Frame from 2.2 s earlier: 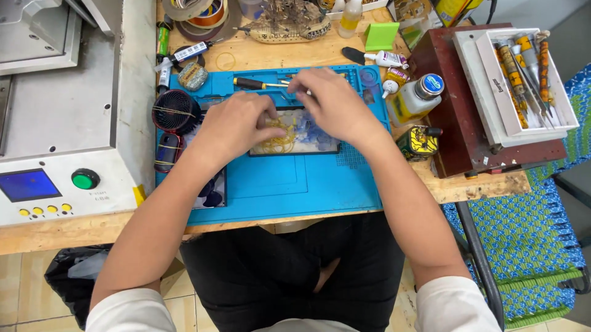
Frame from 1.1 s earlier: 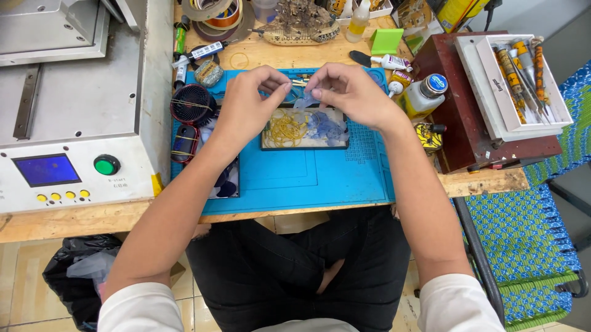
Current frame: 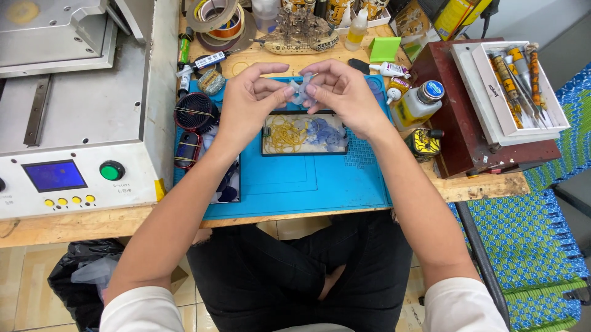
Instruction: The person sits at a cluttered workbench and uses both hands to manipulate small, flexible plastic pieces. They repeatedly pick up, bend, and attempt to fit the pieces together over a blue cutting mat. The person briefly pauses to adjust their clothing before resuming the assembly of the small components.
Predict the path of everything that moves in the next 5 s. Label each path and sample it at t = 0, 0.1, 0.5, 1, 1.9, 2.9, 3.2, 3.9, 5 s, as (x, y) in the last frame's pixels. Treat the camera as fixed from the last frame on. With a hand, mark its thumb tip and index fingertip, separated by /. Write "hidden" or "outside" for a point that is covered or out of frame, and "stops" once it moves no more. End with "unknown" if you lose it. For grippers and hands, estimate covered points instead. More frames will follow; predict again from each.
bunch of translucent blue plastic pieces: (300, 91) (302, 93) (306, 90) (308, 84) (304, 89) (296, 95) (301, 92) (309, 80) (308, 84)
left hand: (293, 90)/(288, 71) (290, 86)/(285, 74) (298, 95)/(297, 88) (297, 92)/(299, 86) (295, 97)/(295, 95) (287, 82)/(288, 83) (294, 91)/(293, 92) (297, 88)/(297, 87) (295, 90)/(292, 90)
right hand: (305, 90)/(302, 75) (307, 87)/(304, 75) (304, 94)/(302, 72) (315, 79)/(309, 61) (304, 95)/(302, 77) (304, 97)/(298, 75) (299, 99)/(297, 76) (318, 77)/(320, 60) (309, 83)/(310, 66)

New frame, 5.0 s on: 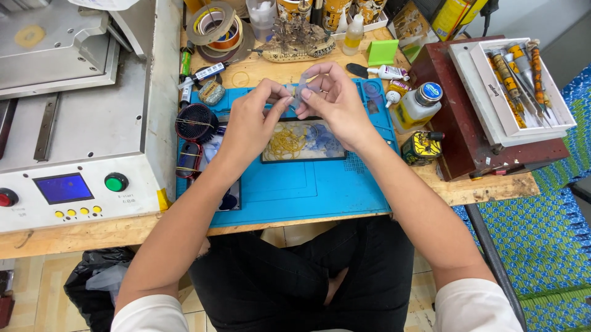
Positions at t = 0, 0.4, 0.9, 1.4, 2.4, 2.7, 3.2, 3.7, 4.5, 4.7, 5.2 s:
bunch of translucent blue plastic pieces: (302, 92) (299, 89) (303, 91) (293, 98) (298, 92) (298, 91) (299, 92) (304, 94) (313, 91) (303, 102) (293, 102)
left hand: (289, 98)/(286, 98) (289, 96)/(289, 96) (297, 109)/(296, 105) (282, 97)/(285, 96) (288, 98)/(287, 92) (285, 96)/(285, 92) (290, 97)/(290, 96) (293, 101)/(296, 100) (297, 111)/(305, 110) (288, 98)/(291, 95) (286, 96)/(286, 98)
right hand: (303, 91)/(304, 74) (306, 87)/(310, 71) (312, 86)/(310, 73) (298, 101)/(292, 85) (307, 85)/(309, 76) (307, 84)/(309, 76) (310, 85)/(308, 77) (314, 84)/(309, 75) (324, 82)/(313, 72) (306, 96)/(301, 84) (298, 103)/(297, 89)

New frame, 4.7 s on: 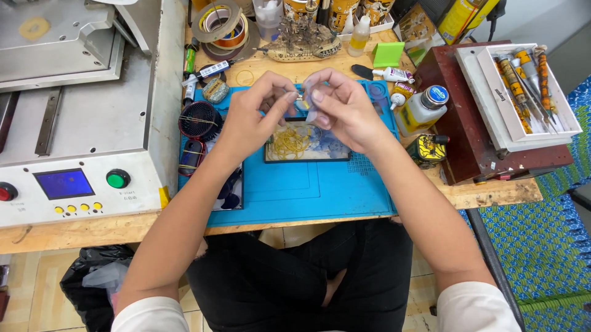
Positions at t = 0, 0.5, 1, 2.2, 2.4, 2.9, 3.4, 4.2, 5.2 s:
bunch of translucent blue plastic pieces: (309, 102) (299, 102) (311, 95) (304, 100) (309, 97) (309, 91) (297, 90) (307, 90) (307, 101)
left hand: (294, 98)/(297, 95) (292, 97)/(292, 98) (299, 100)/(302, 101) (293, 104)/(291, 101) (297, 107)/(296, 105) (300, 101)/(299, 98) (283, 85)/(283, 97) (295, 92)/(297, 94) (296, 98)/(295, 95)
right hand: (312, 96)/(307, 84) (303, 104)/(302, 89) (315, 86)/(315, 75) (304, 101)/(304, 87) (310, 94)/(308, 83) (316, 85)/(317, 76) (327, 72)/(311, 67) (316, 86)/(308, 81) (317, 95)/(307, 92)

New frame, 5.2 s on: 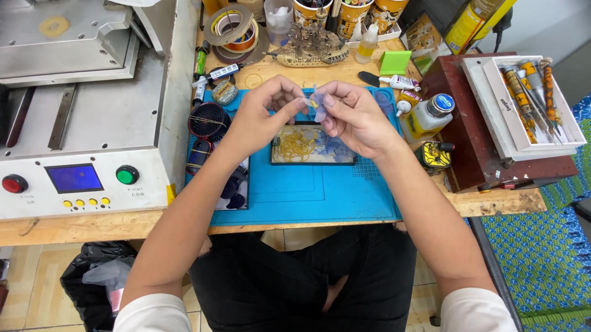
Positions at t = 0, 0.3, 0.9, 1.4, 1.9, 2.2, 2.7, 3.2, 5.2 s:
left hand: (305, 101)/(305, 98) (295, 98)/(297, 102) (297, 111)/(296, 114) (306, 105)/(304, 105) (311, 105)/(308, 105) (310, 104)/(309, 106) (311, 102)/(313, 99) (297, 105)/(298, 109) unknown
right hand: (326, 98)/(317, 96) (312, 111)/(309, 101) (312, 113)/(310, 103) (317, 98)/(317, 91) (319, 93)/(322, 87) (324, 89)/(325, 84) (329, 90)/(321, 88) (315, 114)/(313, 105) unknown

